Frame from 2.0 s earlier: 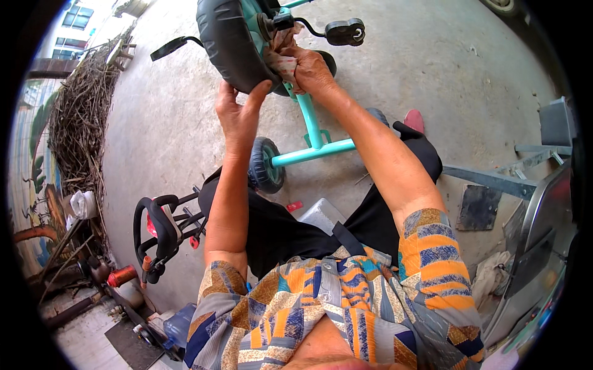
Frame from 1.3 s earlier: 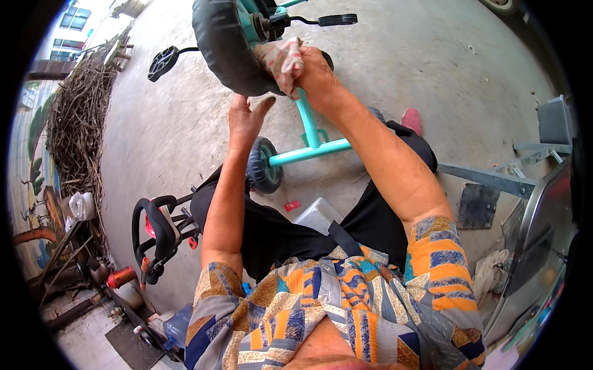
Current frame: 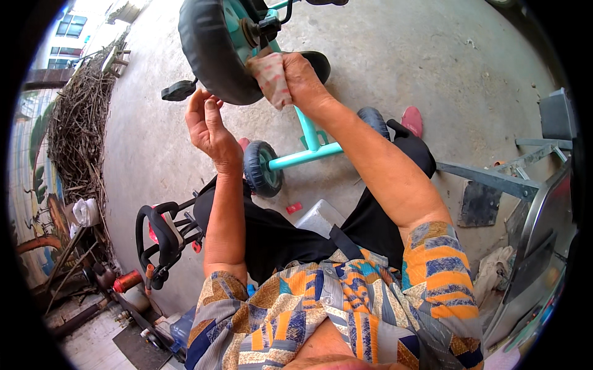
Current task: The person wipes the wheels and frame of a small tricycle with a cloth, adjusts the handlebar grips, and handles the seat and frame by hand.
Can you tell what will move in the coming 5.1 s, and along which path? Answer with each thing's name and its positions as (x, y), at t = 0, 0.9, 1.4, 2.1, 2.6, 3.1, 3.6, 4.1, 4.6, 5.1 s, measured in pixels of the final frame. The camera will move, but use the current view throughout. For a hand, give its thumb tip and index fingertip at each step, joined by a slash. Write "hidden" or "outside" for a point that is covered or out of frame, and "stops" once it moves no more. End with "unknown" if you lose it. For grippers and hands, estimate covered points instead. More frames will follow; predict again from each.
white cloth with red pattern: (270, 77) (282, 62) (295, 67) (276, 80) (270, 69) (279, 51) (271, 74) (284, 54) (275, 79) (278, 70)
left hand: (213, 101)/(204, 89) (255, 107)/(240, 89) (245, 96)/(233, 86) (248, 95)/(231, 83) (254, 111)/(245, 92) (249, 94)/(233, 85) (258, 106)/(249, 90) (258, 96)/(239, 88) (257, 102)/(245, 89) (249, 95)/(236, 86)
right hand: (262, 66)/(257, 71) (285, 37)/(258, 39) (279, 46)/(266, 41) (270, 65)/(264, 72) (268, 58)/(255, 67) (267, 66)/(267, 69) (262, 58)/(256, 69) (272, 68)/(268, 69) (265, 62)/(253, 68) (264, 71)/(263, 76)

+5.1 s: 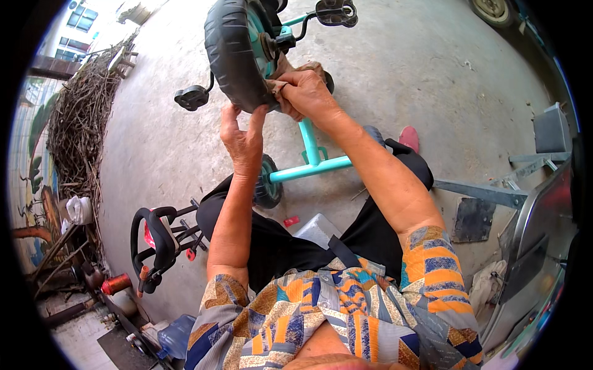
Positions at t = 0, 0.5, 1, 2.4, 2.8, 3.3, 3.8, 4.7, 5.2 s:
teal and black child's tricycle: (296, 98) (298, 96) (293, 98) (287, 88) (279, 88) (282, 92) (275, 95) (262, 129) (269, 124)
white cloth with red pattern: (287, 85) (280, 98) (284, 83) (318, 27) (319, 12) (349, 23) (317, 25) (362, 26) (334, 50)
left hand: (259, 106)/(247, 97) (245, 117)/(228, 99) (269, 111)/(256, 103) (268, 109)/(252, 101) (273, 110)/(254, 101) (271, 105)/(245, 91) (270, 108)/(246, 93) (279, 102)/(248, 86) (277, 124)/(237, 94)
right hand: (275, 85)/(273, 90) (274, 79)/(268, 88) (281, 67)/(275, 74) (334, 4)/(334, 0) outside (385, 5)/(380, 4) (326, 16)/(331, 12) (383, 25)/(375, 17) (340, 76)/(337, 71)

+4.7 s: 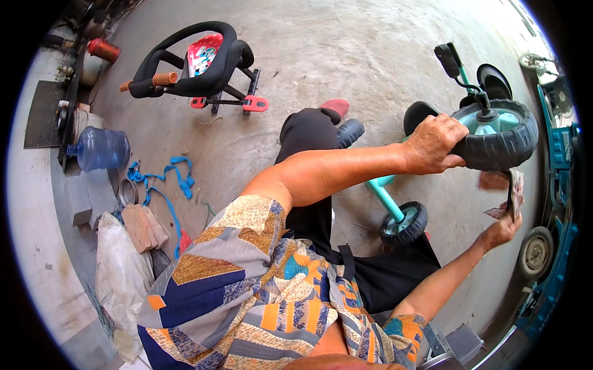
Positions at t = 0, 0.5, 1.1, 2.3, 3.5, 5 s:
teal and black child's tricycle: (428, 153) (430, 154) (442, 162) (460, 149) (448, 144) (444, 167)
white cloth with red pattern: (505, 192) (496, 193) (463, 179) (461, 56) (399, 53) (390, 45)
left hand: (458, 165)/(464, 133) (430, 160)/(447, 116) (425, 184)/(435, 168) (458, 45)/(457, 41) (411, 33)/(414, 31) (403, 20)/(412, 20)
right hand: (510, 209)/(513, 200) (481, 201)/(483, 197) (426, 190)/(425, 190) (391, 201)/(391, 198) (413, 199)/(410, 196) (382, 199)/(382, 185)

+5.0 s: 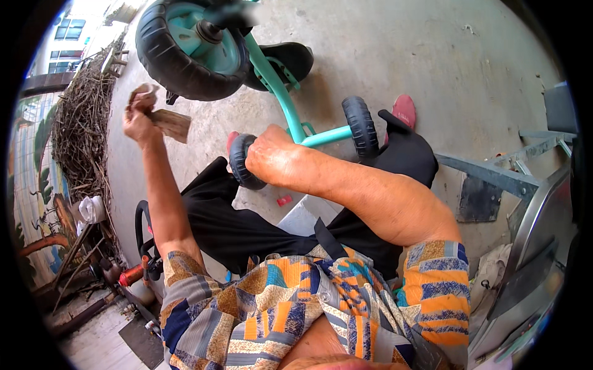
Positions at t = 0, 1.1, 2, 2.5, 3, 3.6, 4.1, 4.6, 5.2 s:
teal and black child's tricycle: (271, 79) (277, 87) (257, 72) (261, 84) (256, 67) (262, 40) (273, 35) (271, 79) (248, 79)
white cloth with red pattern: (158, 113) (161, 121) (129, 60) (118, 31) (144, 130) (116, 128) (147, 159) (171, 101) (132, 112)
left hand: (136, 102)/(137, 93) (140, 116)/(127, 104) (122, 57)/(130, 50) (125, 32)/(131, 19) (126, 117)/(126, 108) (113, 118)/(104, 115) (116, 145)/(133, 129) (128, 104)/(134, 103) (132, 99)/(139, 96)
right hand: (272, 170)/(264, 162) (320, 130)/(321, 128) (273, 106)/(278, 100) (270, 111)/(274, 110) (277, 104)/(279, 101) (287, 65)/(293, 59) (330, 29)/(335, 24) (319, 33)/(313, 32) (274, 28)/(277, 25)

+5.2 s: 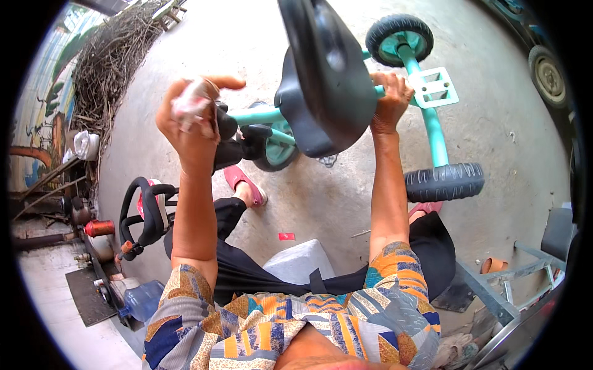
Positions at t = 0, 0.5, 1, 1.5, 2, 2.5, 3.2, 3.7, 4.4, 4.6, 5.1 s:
teal and black child's tricycle: (310, 109) (315, 115) (301, 133) (301, 141) (287, 146) (299, 141) (299, 141) (299, 141) (299, 141) (297, 141) (302, 146)
white cloth with red pattern: (195, 109) (255, 120) (251, 226) (246, 215) (317, 314) (334, 260) (299, 239) (310, 252) (369, 238) (406, 185) (393, 124)
left hand: (204, 94)/(210, 92) (265, 132)/(267, 97) (267, 228)/(256, 221) (283, 225)/(277, 215) (326, 324)/(339, 307) (335, 265)/(351, 239) (289, 249)/(296, 212) (299, 257)/(308, 248) (318, 206)/(316, 186) (309, 170)/(306, 166) (326, 168)/(329, 176)
right hand: (368, 80)/(373, 78) (380, 108)/(383, 108) (376, 143)/(381, 138) (418, 103)/(415, 101) (320, 270)/(318, 249) (323, 252)/(318, 244) (322, 226)/(320, 226) (319, 249)/(319, 243) (391, 219)/(393, 204) (422, 176)/(426, 155) (399, 91)/(383, 65)

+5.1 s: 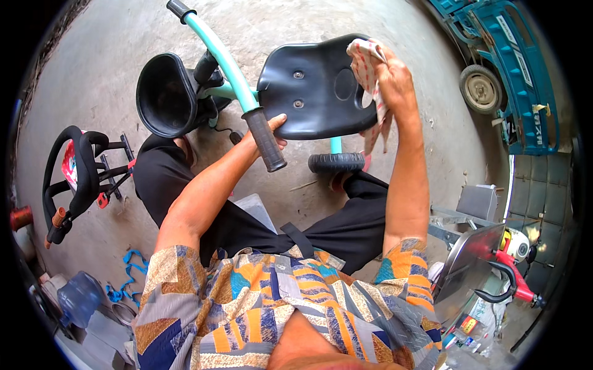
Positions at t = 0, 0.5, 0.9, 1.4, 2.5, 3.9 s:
white cloth with red pattern: (369, 83) (354, 51) (310, 64) (342, 63) (318, 125) (302, 61)
left hand: (285, 116)/(282, 126) (282, 125)/(275, 125) (286, 145)/(276, 143) (286, 139)/(276, 132) (287, 144)/(277, 135) (273, 132)/(273, 132)
right hand: (381, 62)/(372, 43) (325, 45)/(329, 45) (253, 75)/(262, 69) (335, 40)/(336, 38) (326, 125)/(329, 122) (270, 63)/(268, 61)

